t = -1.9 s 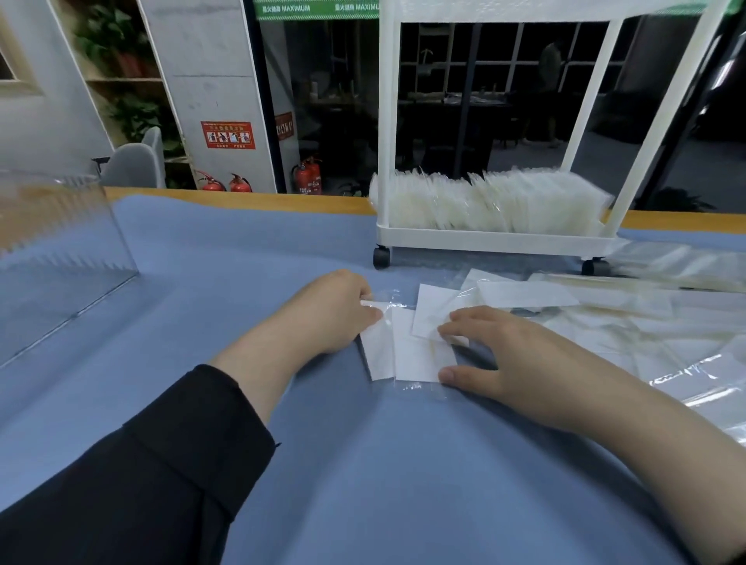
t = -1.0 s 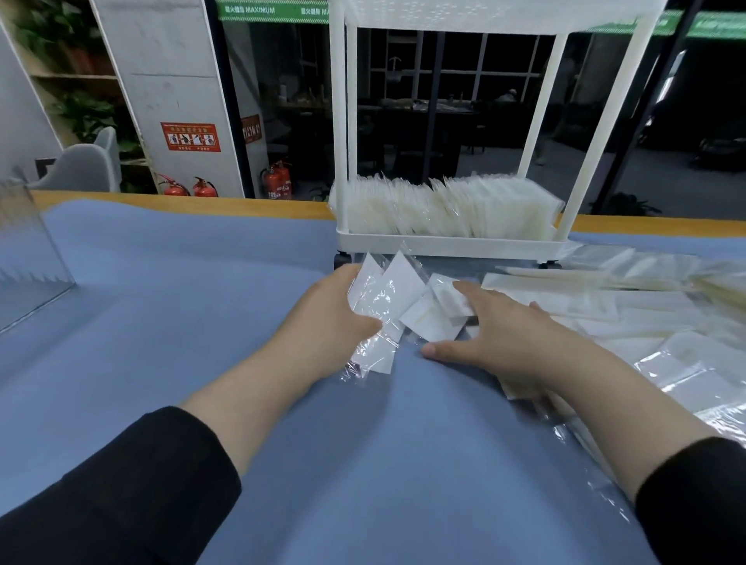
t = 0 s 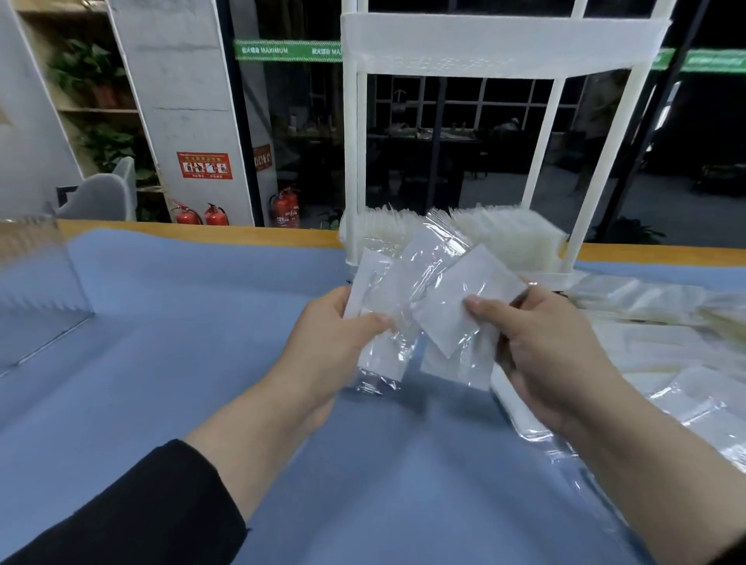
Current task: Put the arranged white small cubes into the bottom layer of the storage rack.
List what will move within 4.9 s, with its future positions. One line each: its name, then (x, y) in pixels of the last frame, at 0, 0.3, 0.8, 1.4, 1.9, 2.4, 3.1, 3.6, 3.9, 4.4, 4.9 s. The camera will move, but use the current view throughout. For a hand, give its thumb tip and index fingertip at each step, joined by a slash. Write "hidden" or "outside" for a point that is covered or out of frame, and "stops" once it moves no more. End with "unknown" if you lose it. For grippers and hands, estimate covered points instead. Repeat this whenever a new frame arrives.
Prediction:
stack of white plastic-wrapped packets: (414, 303) (430, 331) (412, 286) (401, 346) (417, 320) (399, 356) (409, 340) (405, 319) (378, 283) (431, 351) (415, 353)
left hand: (389, 321)/(393, 308) (420, 305)/(430, 312) (399, 261)/(381, 247) (347, 258)/(366, 304) (362, 311)/(368, 305) (346, 293)/(368, 303) (382, 345)/(396, 328) (377, 328)/(380, 310) (350, 305)/(356, 276) (424, 321)/(416, 334) (382, 288)/(393, 314)
right hand: (466, 302)/(471, 301) (450, 306)/(450, 277) (438, 316)/(420, 286) (435, 352)/(428, 335) (459, 327)/(457, 324) (419, 355)/(414, 317) (552, 344)/(561, 302) (578, 306)/(573, 320) (496, 340)/(505, 325) (432, 357)/(442, 280) (441, 357)/(434, 332)

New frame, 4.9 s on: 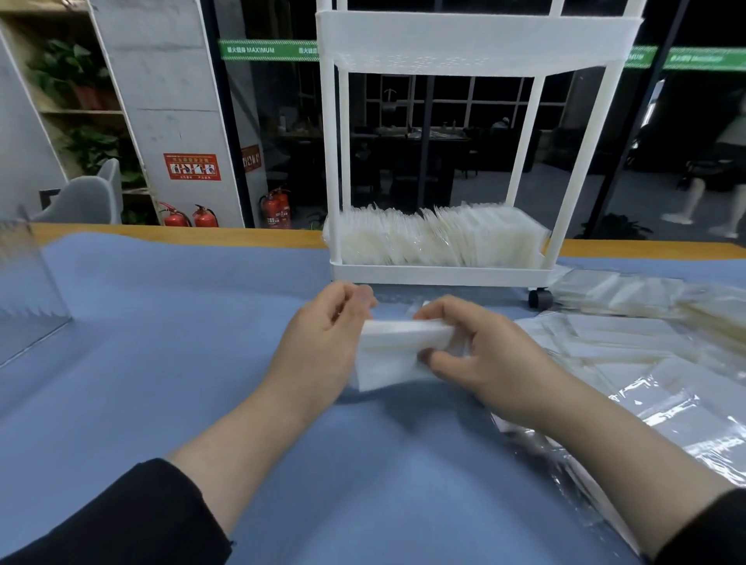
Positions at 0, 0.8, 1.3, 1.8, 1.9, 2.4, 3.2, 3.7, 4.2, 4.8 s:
stack of white plastic-wrapped packets: (396, 352) (376, 337) (389, 333) (404, 347) (404, 346) (421, 369) (493, 336) (470, 357) (389, 285) (373, 362)
left hand: (362, 288)/(375, 314) (343, 347)/(350, 323) (355, 339)/(357, 316) (388, 355)/(381, 290) (387, 366)/(394, 308) (420, 321)/(428, 320) (466, 344)/(470, 335) (436, 376)/(443, 348) (369, 305)/(358, 269) (357, 279)/(362, 324)
right hand: (423, 355)/(415, 331) (463, 319)/(476, 309) (455, 289)/(463, 292) (412, 353)/(412, 314) (422, 356)/(414, 321) (447, 376)/(433, 336) (627, 340)/(617, 291) (611, 348)/(601, 322) (571, 300)/(581, 306) (407, 364)/(409, 320)

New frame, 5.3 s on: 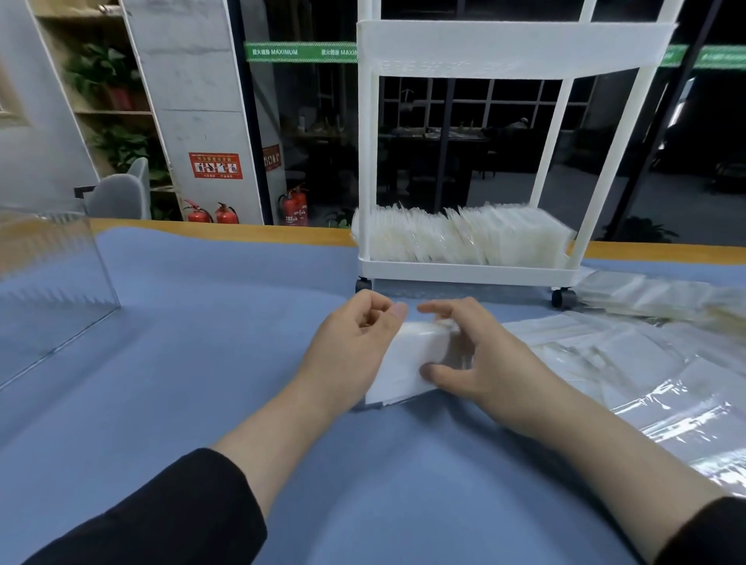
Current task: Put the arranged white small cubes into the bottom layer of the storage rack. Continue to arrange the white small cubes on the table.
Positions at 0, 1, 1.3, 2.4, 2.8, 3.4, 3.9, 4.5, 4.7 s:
stack of white plastic-wrapped packets: (408, 361) (426, 316) (446, 227) (423, 245) (438, 226) (416, 244) (411, 250) (395, 251) (405, 248)
left hand: (407, 305)/(400, 322) (401, 309)/(381, 266) (334, 264)/(329, 239) (361, 256)/(362, 218) (364, 253)/(365, 216) (366, 255)/(368, 220) (365, 251)/(368, 215) (367, 259)/(368, 215) (359, 243)/(347, 212)
right hand: (422, 368)/(417, 312) (456, 327)/(450, 301) (467, 226)/(463, 206) (432, 236)/(430, 222) (454, 222)/(453, 211) (428, 233)/(427, 228) (425, 243)/(424, 233) (401, 250)/(407, 222) (406, 233)/(411, 207)

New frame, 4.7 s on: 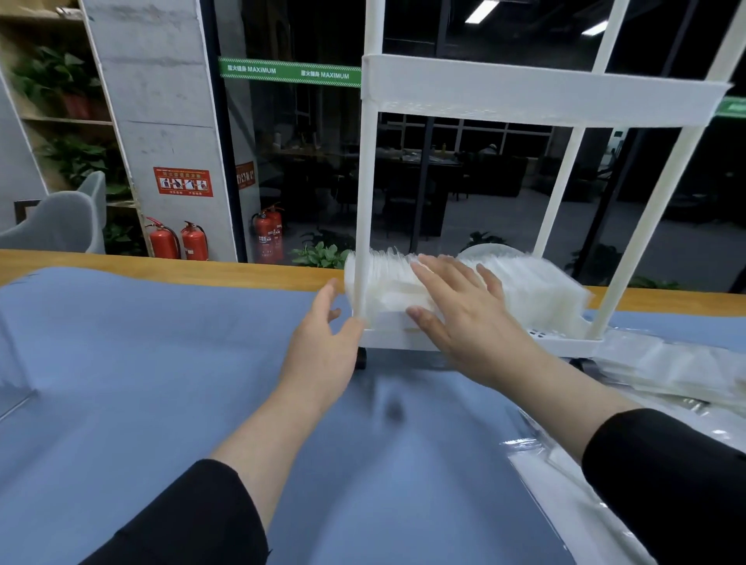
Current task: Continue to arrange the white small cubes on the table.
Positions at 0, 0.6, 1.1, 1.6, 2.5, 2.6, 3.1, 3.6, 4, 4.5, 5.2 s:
stack of white plastic-wrapped packets: hidden (603, 435) (603, 435) (603, 435) (568, 404) (582, 404) (575, 471) (599, 481) (598, 469) (618, 473) (588, 440)
left hand: (356, 310)/(339, 270) (594, 480)/(560, 430) outside/(587, 454) (627, 559)/(576, 447) (564, 466)/(535, 416) (557, 457)/(533, 409) (556, 436)/(548, 453) (567, 454)/(563, 431) (553, 470)/(574, 463) (570, 478)/(595, 459) (547, 448)/(561, 412)
right hand: (415, 305)/(416, 265) outside/(591, 450) outside/(602, 454) (642, 517)/(612, 436) (615, 428)/(581, 400) (623, 416)/(611, 421) (593, 507)/(572, 439) (656, 468)/(615, 382) outside outside outside/(742, 519)

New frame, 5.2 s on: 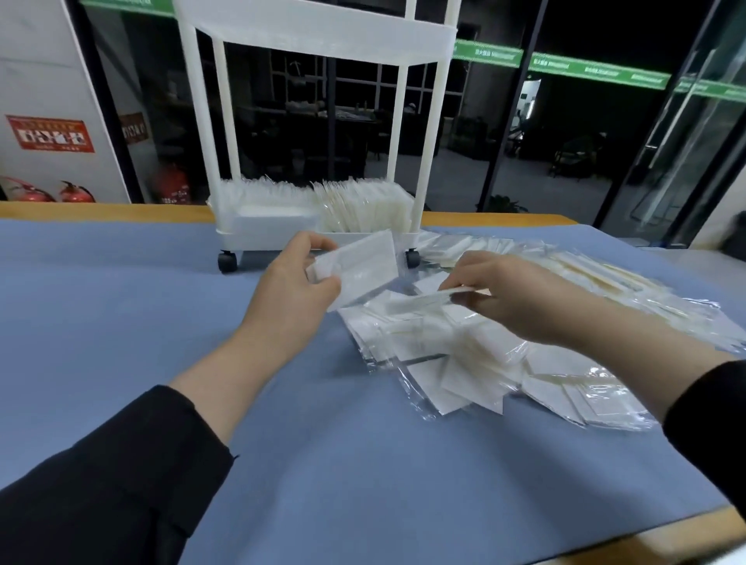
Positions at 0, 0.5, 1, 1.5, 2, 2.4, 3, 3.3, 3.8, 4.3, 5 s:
stack of white plastic-wrapped packets: (357, 267) (258, 327) (258, 344) (275, 277) (260, 301) (285, 310) (282, 312) (276, 307) (291, 325) (295, 289) (298, 313)
left hand: (332, 276)/(337, 249) (220, 281)/(235, 296) (240, 343)/(247, 319) (269, 279)/(276, 279) (268, 285)/(280, 273) (280, 290)/(313, 287) (278, 291)/(311, 288) (273, 290)/(301, 285) (281, 269)/(302, 271) (316, 298)/(315, 279) (323, 319)/(335, 297)
right hand: (456, 297)/(443, 302) (297, 311)/(318, 279) (302, 323)/(284, 302) (318, 292)/(319, 272) (358, 272)/(357, 274) (423, 317)/(448, 277) (461, 278)/(457, 283) (425, 224)/(415, 218) (296, 266)/(279, 280) (318, 301)/(308, 211) (314, 263)/(287, 240)

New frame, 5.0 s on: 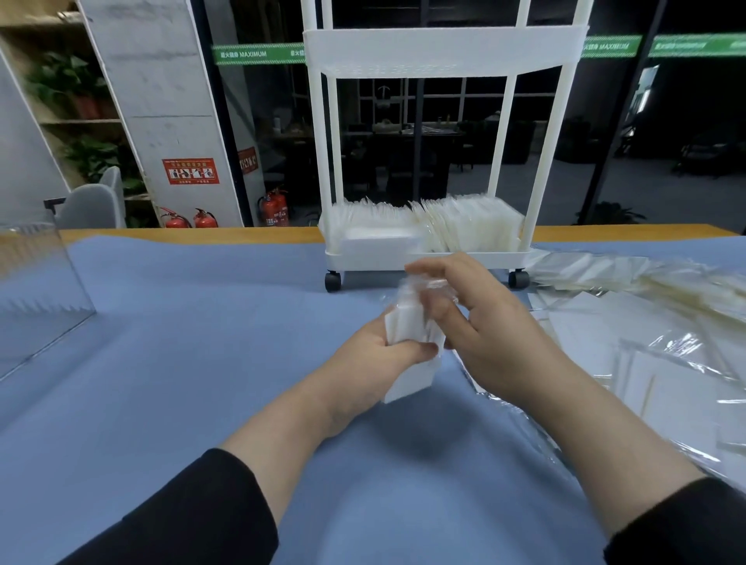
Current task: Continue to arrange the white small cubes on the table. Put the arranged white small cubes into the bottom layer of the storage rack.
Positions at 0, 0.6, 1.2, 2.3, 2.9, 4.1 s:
stack of white plastic-wrapped packets: (414, 341) (404, 342) (416, 336) (407, 316) (389, 239) (363, 241)
left hand: (436, 347)/(450, 325) (422, 350)/(432, 338) (392, 348)/(408, 326) (345, 270)/(357, 279) (345, 238)/(324, 209) (345, 245)/(325, 210)
right hand: (431, 290)/(404, 266) (429, 303)/(402, 251) (434, 309)/(432, 283) (435, 312)/(424, 309) (409, 227)/(404, 222) (372, 240)/(381, 216)

